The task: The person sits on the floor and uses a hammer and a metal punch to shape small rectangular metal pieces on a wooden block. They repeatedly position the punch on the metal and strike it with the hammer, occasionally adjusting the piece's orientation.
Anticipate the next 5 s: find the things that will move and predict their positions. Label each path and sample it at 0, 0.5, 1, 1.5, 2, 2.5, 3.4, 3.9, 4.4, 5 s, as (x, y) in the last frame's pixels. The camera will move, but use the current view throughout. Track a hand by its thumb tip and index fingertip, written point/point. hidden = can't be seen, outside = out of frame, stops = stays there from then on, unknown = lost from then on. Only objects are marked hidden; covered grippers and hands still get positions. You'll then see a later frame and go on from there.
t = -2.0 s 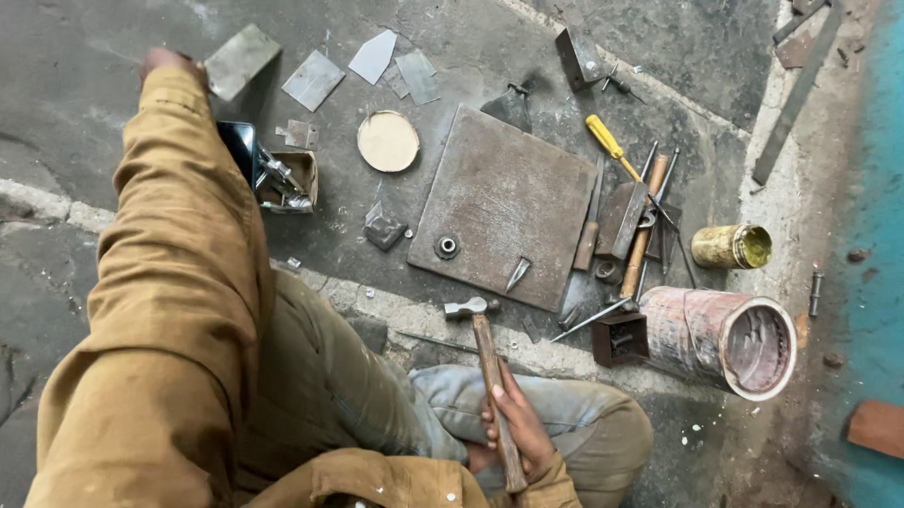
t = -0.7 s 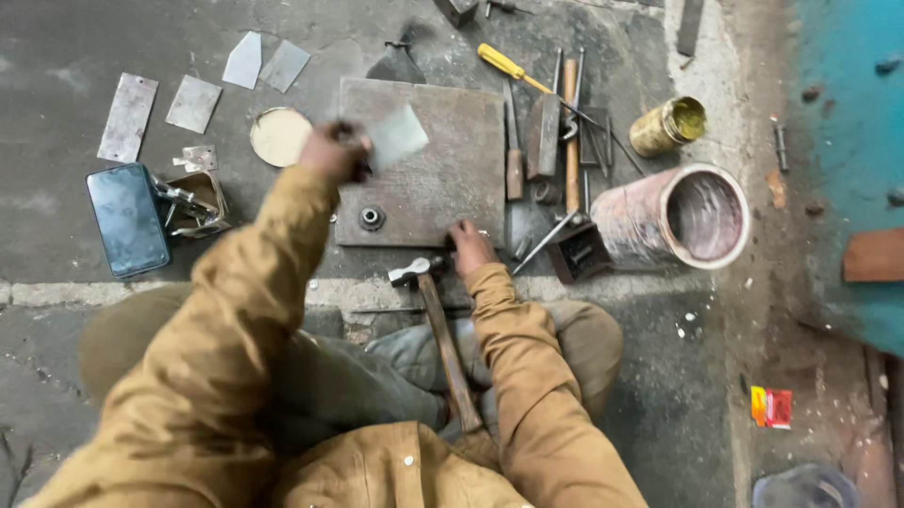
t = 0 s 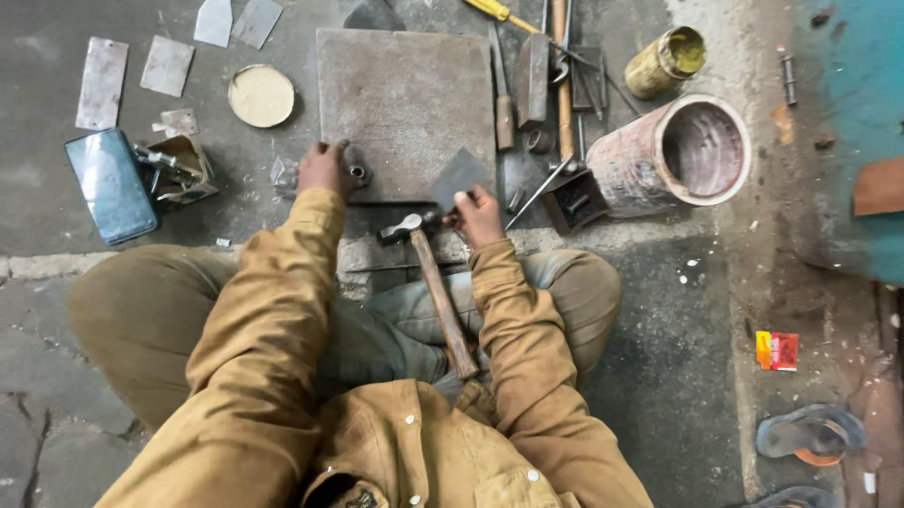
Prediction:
ball-peen hammer with wooden handle: (435, 282) (435, 282) (435, 282) (435, 282) (435, 282) (435, 282) (435, 282) (442, 275) (461, 155) (440, 171)
long thin metal punch: (398, 267) (398, 267) (408, 264) (355, 197) (262, 82) (322, 119) (345, 128) (370, 137) (374, 137) (365, 143)
small rectangular metal plate: (460, 179) (468, 168) (463, 165) (458, 164) (376, 153) (373, 158) stops
left hand: (356, 177)/(348, 135) (365, 187)/(365, 154) (389, 251)/(384, 253) (307, 163)/(294, 166) (294, 93)/(263, 52) (340, 111)/(329, 91) (364, 125)/(360, 114) (390, 139)/(392, 134) (396, 142)/(393, 137) (387, 136)/(395, 129)
right hand: (457, 185)/(453, 183) (461, 178)/(461, 168) (457, 170)/(458, 162) (450, 169)/(452, 161) (372, 158)/(376, 151) (372, 168)/(379, 159) (393, 169)/(402, 146) (442, 280)/(444, 272) (483, 223)/(496, 169) (485, 222)/(489, 173)

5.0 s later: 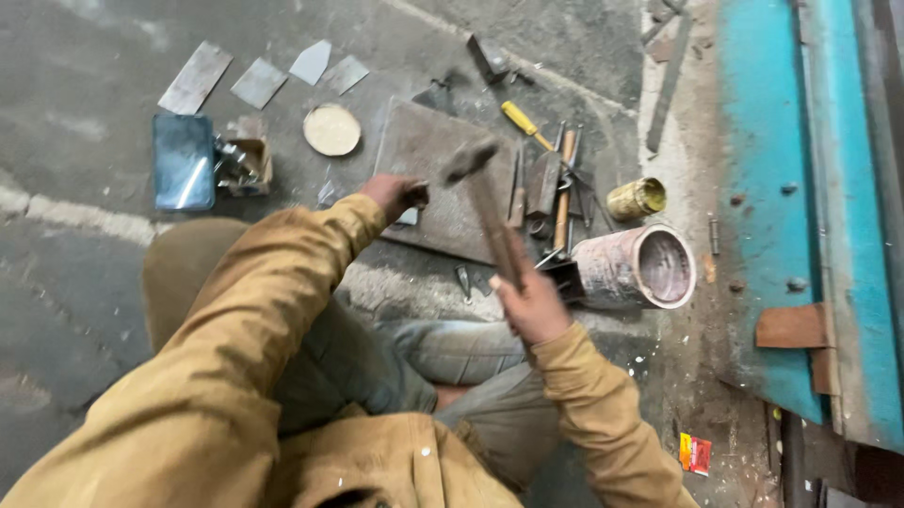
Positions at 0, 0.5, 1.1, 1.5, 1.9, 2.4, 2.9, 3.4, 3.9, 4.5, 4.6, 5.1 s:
ball-peen hammer with wooden handle: (493, 229) (499, 236) (482, 302) (489, 268) (481, 271) (532, 181) (484, 186) (492, 237) (485, 262) (493, 287) stops
long thin metal punch: (420, 193) (420, 195) (450, 150) (457, 151) (444, 140) (372, 166) (374, 168) (383, 166) (376, 136) (360, 173) (367, 176) (390, 116)
small rectangular metal plate: (407, 214) (407, 214) (419, 194) (427, 181) (435, 167) (422, 174) (423, 176) (423, 172) (400, 166) (380, 207) stops
left hand: (428, 193)/(435, 190) (421, 199)/(422, 199) (463, 144)/(462, 141) (462, 152)/(462, 148) (452, 135)/(451, 132) (417, 181)/(390, 155) (418, 179)/(390, 150) (422, 185)/(395, 149) (397, 152)/(388, 133) (386, 183)/(378, 172) (389, 186)/(381, 175) (393, 120)/(391, 114)
right hand: (501, 281)/(511, 243) (489, 297)/(513, 254) (429, 294)/(436, 289) (452, 294)/(460, 294) (456, 292)/(461, 292) (504, 234)/(519, 216) (473, 229)/(497, 196) (484, 263)/(503, 237) (449, 240)/(454, 219) (399, 215)/(407, 199) (399, 213)/(404, 203) (394, 212)/(403, 214)

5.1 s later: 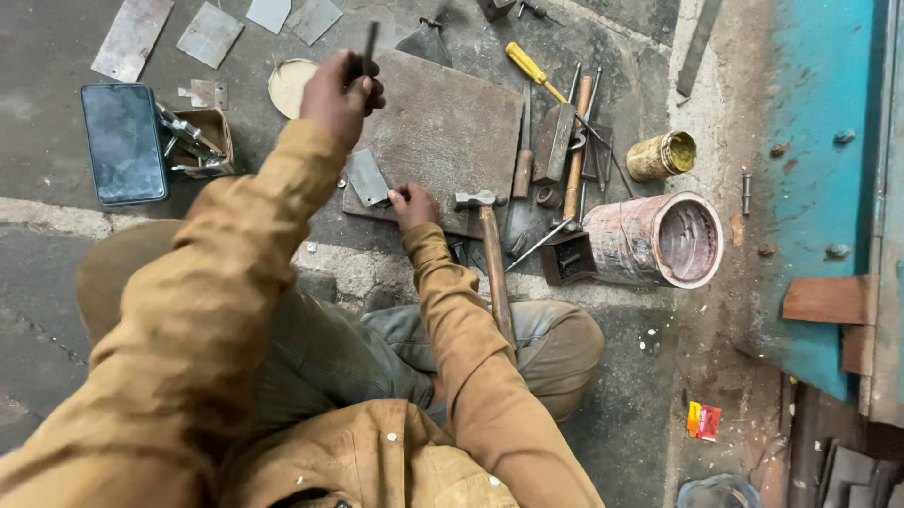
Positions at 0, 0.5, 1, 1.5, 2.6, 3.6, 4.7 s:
ball-peen hammer with wooden handle: (494, 265) (494, 265) (494, 265) (495, 258) (475, 212) (482, 276) (509, 180)
long thin metal punch: (366, 73) (372, 151) (380, 152) (390, 168) (378, 193) (510, 48) (360, 112)
small rectangular metal plate: (367, 178) (369, 185) (370, 186) hidden hidden hidden (427, 141)
left hand: (369, 78)/(368, 71) (373, 113)/(362, 105) (389, 131)/(384, 121) (424, 161)/(427, 162) (410, 166)/(422, 166) (481, 84)/(474, 74) (415, 153)/(385, 116)
right hand: (384, 183)/(395, 184) (380, 181)/(393, 181) (384, 188)/(390, 188) (482, 255)/(484, 250) (496, 263)/(517, 201) (425, 264)/(433, 266) (479, 203)/(503, 172)

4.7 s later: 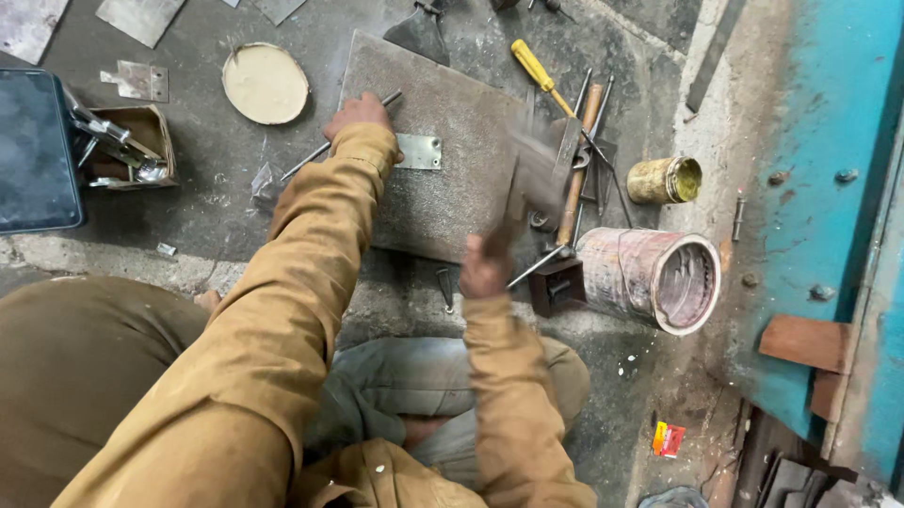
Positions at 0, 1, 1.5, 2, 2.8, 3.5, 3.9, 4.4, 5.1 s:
ball-peen hammer with wooden handle: (508, 219) (490, 214) (482, 252) (487, 254) (476, 248) (455, 196) (489, 281) (475, 270) (485, 222)
long thin metal punch: (339, 137) (339, 170) (377, 323) stops
short tapered steel punch: (445, 288) (445, 288) (454, 293) (375, 116) (387, 118) (398, 128) (387, 137) (390, 139) (399, 151)
left hand: (399, 157)/(367, 110) (405, 156)/(390, 127) (441, 269)/(423, 266) (392, 110)/(382, 94) (389, 113)/(388, 100) (402, 130)/(393, 125) (390, 138)/(389, 130) (392, 140)/(389, 133) (414, 152)/(406, 138)
right hand: (469, 229)/(499, 198) (475, 244)/(502, 211) (467, 253)/(484, 232) (472, 262)/(486, 239) (458, 267)/(461, 262) (443, 240)/(472, 195) (471, 305)/(500, 271) (457, 299)/(487, 259) (460, 260)/(490, 225)

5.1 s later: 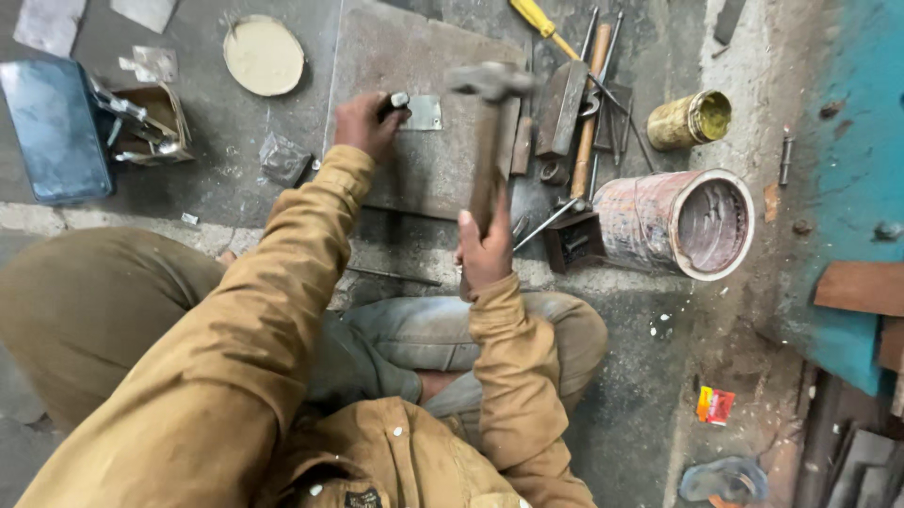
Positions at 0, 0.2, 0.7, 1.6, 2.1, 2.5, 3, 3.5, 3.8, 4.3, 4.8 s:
ball-peen hammer with wooden handle: (483, 169) (523, 193) (549, 189) (458, 158) (468, 134) (483, 240) (482, 248) (408, 305) (405, 310) (407, 317) (407, 317)
short tapered steel punch: (393, 106) (427, 212) (415, 252) stops
small rectangular metal plate: (418, 113) (418, 113) (429, 115) (404, 112) (426, 106) (384, 66) (258, 38) (101, 2) stops
small rectangular metal plate: outside outside outside outside outside outside outside outside (372, 7) (477, 248) (502, 242)
left hand: (415, 112)/(406, 100) (425, 204)/(427, 194) (420, 111)/(427, 88) (412, 137)/(414, 132) (413, 135)/(417, 127) (371, 48)/(374, 55) outside outside outside/(353, 5) (423, 217)/(422, 217) (327, 248)/(324, 240)
right hand: (465, 214)/(494, 177) (483, 184)/(499, 181) (496, 179)/(507, 178) (453, 193)/(479, 152) (459, 174)/(489, 138) (478, 245)/(492, 218) (474, 239)/(504, 211) (402, 328)/(416, 284) (403, 305)/(407, 277) (470, 251)/(462, 243) (481, 254)/(480, 241)

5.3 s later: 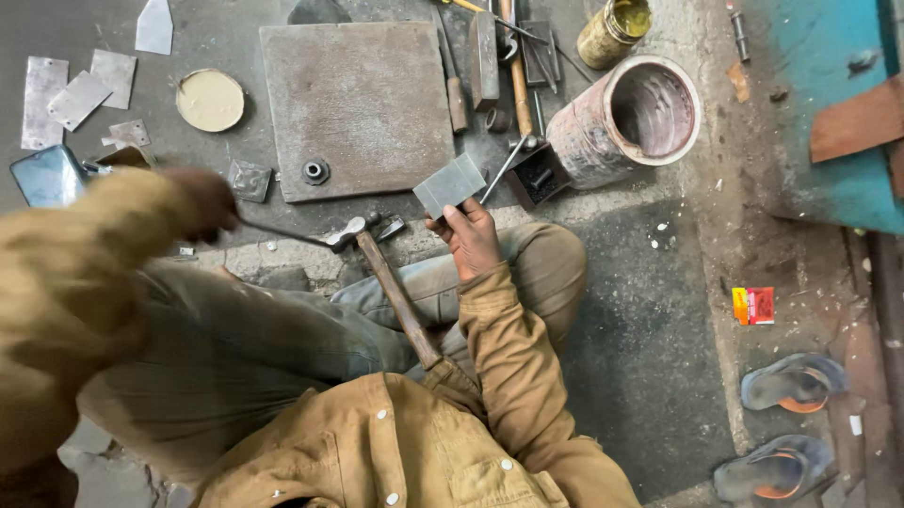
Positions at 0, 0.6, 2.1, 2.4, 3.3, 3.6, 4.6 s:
ball-peen hammer with wooden handle: (391, 282) (391, 282) (391, 282) (391, 282) (512, 92) (417, 37) (423, 172)
long thin metal punch: (275, 231) (224, 3) (261, 115) (304, 107) (297, 129) (297, 130) (275, 94)
small rectangular metal plate: (451, 186) (390, 165) (317, 146) (322, 156) (322, 156) (322, 156) hidden
left hand: (236, 224)/(235, 229) (259, 86)/(278, 47) (287, 101)/(280, 96) (336, 124)/(338, 117) (342, 126)/(347, 123) (340, 128)/(346, 123) (321, 94)/(321, 83)
right hand: (448, 208)/(441, 196) (399, 178)/(398, 166) (332, 157)/(338, 144) (373, 185)/(385, 184) (417, 188)/(438, 130) (448, 159)/(476, 66) (388, 215)/(398, 199)

